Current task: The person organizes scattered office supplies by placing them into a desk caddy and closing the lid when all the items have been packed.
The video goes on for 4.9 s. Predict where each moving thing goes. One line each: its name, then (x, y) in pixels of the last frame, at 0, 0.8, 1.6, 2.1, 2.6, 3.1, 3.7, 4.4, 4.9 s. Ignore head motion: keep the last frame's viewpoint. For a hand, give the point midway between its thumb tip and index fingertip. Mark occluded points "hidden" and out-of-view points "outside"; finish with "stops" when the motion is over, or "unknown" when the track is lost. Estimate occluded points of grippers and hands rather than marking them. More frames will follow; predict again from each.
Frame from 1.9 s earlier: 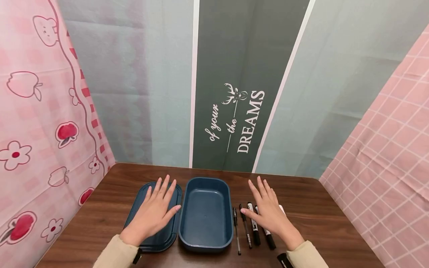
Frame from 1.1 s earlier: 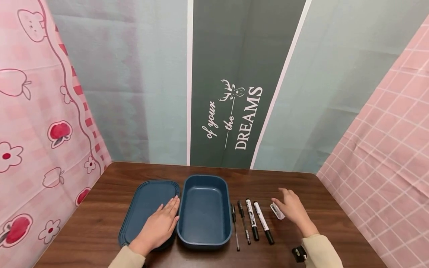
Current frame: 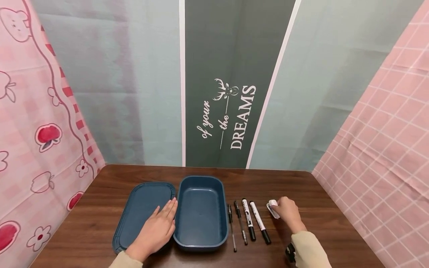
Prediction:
small white stapler: (273, 208) (272, 208) (276, 209) (276, 203) (273, 196) (261, 186) (211, 180) (198, 189) (198, 190)
right hand: (282, 212) (281, 213) (284, 211) (286, 203) (283, 197) (271, 187) (215, 182) (202, 193) (201, 195)

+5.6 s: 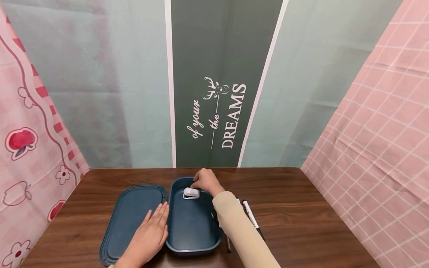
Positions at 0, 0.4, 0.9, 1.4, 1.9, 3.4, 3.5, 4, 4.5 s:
right hand: (195, 187) (208, 174) (239, 169) (262, 176) (263, 193) (256, 213) stops

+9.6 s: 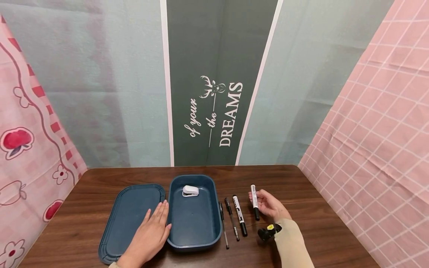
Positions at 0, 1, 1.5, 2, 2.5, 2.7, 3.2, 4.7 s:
white marker with black cap: (255, 202) (232, 193) (209, 189) (194, 195) (181, 211) (179, 214) (177, 219) (174, 220)
right hand: (259, 195) (235, 185) (211, 179) (195, 185) (182, 201) (180, 205) (180, 208) (178, 209)

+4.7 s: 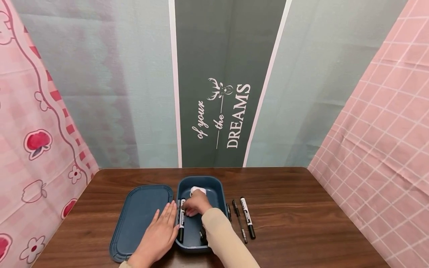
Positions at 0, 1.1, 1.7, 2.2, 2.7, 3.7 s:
right hand: (186, 210) (195, 186) (218, 179) (236, 185) (246, 199) (249, 210)

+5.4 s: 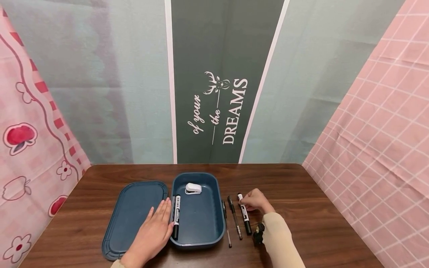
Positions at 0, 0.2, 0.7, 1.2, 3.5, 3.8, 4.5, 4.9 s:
white marker with black cap: (245, 214) (245, 214) (247, 212) (249, 209) (253, 204) (247, 200) (232, 192) (218, 192)
right hand: (246, 206) (247, 206) (249, 204) (253, 200) (256, 195) (249, 190) (232, 180) (217, 182)

